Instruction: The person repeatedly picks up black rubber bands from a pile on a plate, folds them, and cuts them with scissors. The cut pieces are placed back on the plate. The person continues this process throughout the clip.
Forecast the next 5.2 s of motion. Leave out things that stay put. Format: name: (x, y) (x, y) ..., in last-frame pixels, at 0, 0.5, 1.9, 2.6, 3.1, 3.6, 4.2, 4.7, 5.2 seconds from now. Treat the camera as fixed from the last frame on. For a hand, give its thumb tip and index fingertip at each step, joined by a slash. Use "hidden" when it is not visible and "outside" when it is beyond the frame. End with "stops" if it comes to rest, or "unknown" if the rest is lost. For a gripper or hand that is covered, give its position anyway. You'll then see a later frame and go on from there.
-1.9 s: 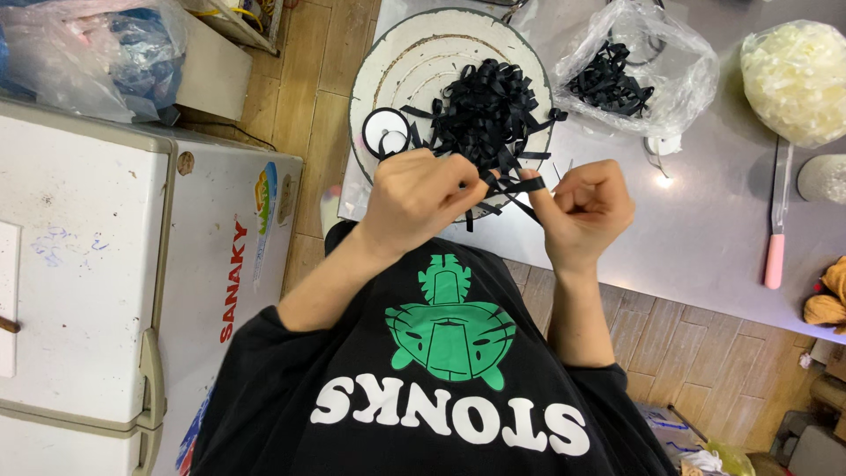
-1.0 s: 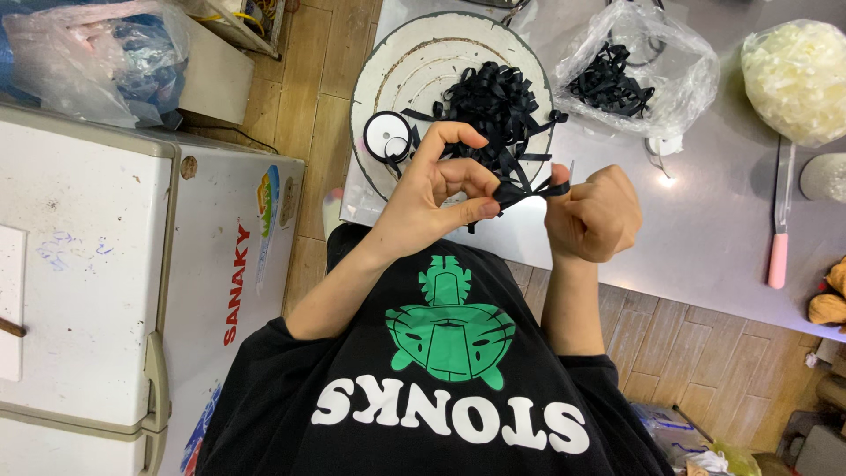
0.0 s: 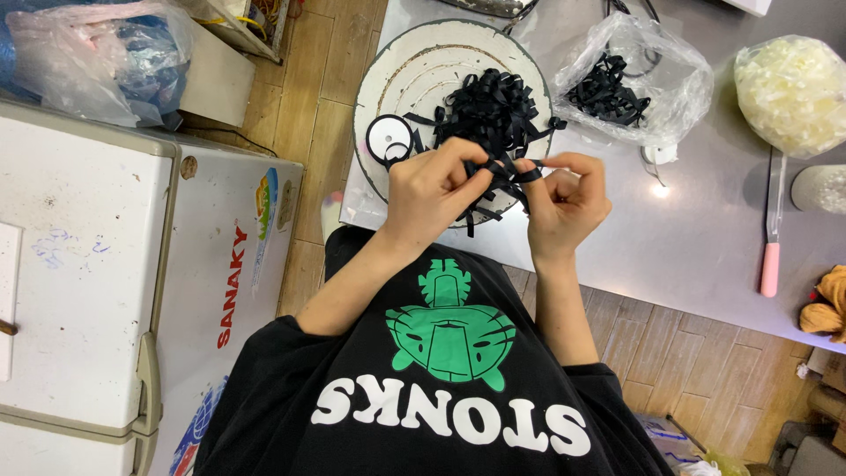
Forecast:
red-handled scissors: (560, 212) (560, 212) (560, 212) (560, 212) (560, 212) (560, 212) (572, 206) (571, 202) (503, 216)
black ribbon bow: (505, 176) (494, 186) (501, 188) (512, 176) (512, 177) (522, 167) (493, 162) (483, 164) (490, 168)
left hand: (486, 166)/(479, 159) (470, 181)/(465, 178) (478, 179)/(462, 189) (493, 182)/(477, 143) (502, 189)/(492, 136) (508, 196)/(503, 156) (479, 168)/(489, 158) (479, 184)/(496, 141) (482, 197)/(505, 153)
right hand: (524, 159)/(548, 168) (508, 182)/(532, 210) (526, 185)/(551, 200) (532, 174)/(562, 182) (521, 200)/(527, 191) (547, 180)/(554, 164) (547, 214)/(577, 193) (561, 216)/(562, 195) (509, 257)/(492, 215)

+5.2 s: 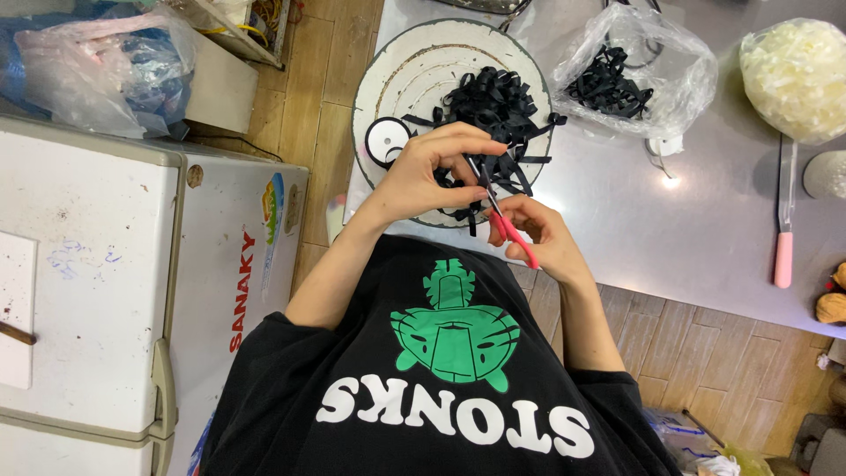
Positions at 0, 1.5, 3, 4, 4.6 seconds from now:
red-handled scissors: (500, 214) (591, 208) stops
black ribbon strip: hidden (473, 206) (395, 169) (469, 116) (482, 118)
left hand: (480, 196)/(501, 151) (450, 211)/(443, 200) (402, 180)/(387, 169) (417, 167)/(406, 160) (457, 160)/(456, 152)
right hand: (509, 255)/(492, 214) (500, 210)/(502, 187) (419, 177)/(411, 151) (535, 73)/(518, 72) (465, 148)/(467, 142)

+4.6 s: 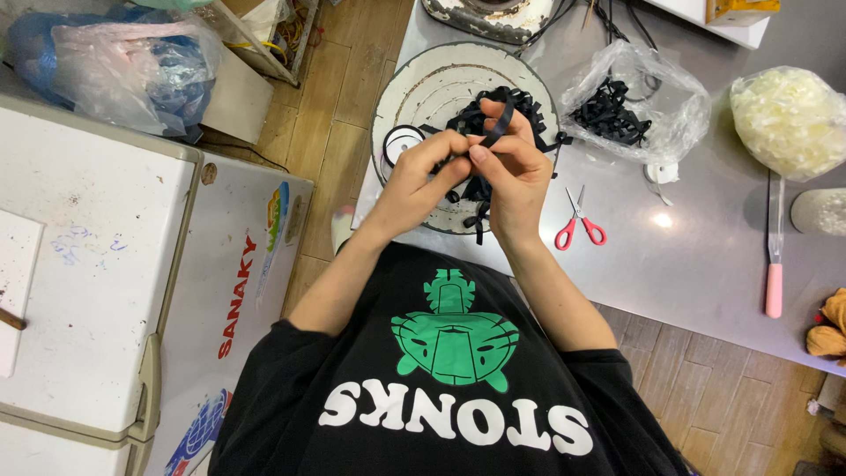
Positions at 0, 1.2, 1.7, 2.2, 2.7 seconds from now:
black ribbon strip: (496, 128) (566, 177) (523, 142) (526, 150) (400, 128)
left hand: (471, 164)/(469, 159) (500, 181)/(503, 182) (460, 161)/(456, 172) (448, 153)/(442, 164) (311, 77)/(335, 96)
right hand: (478, 156)/(480, 150) (675, 171)/(637, 180) (619, 130)/(611, 138) (674, 134)/(660, 143) (469, 151)/(466, 149)

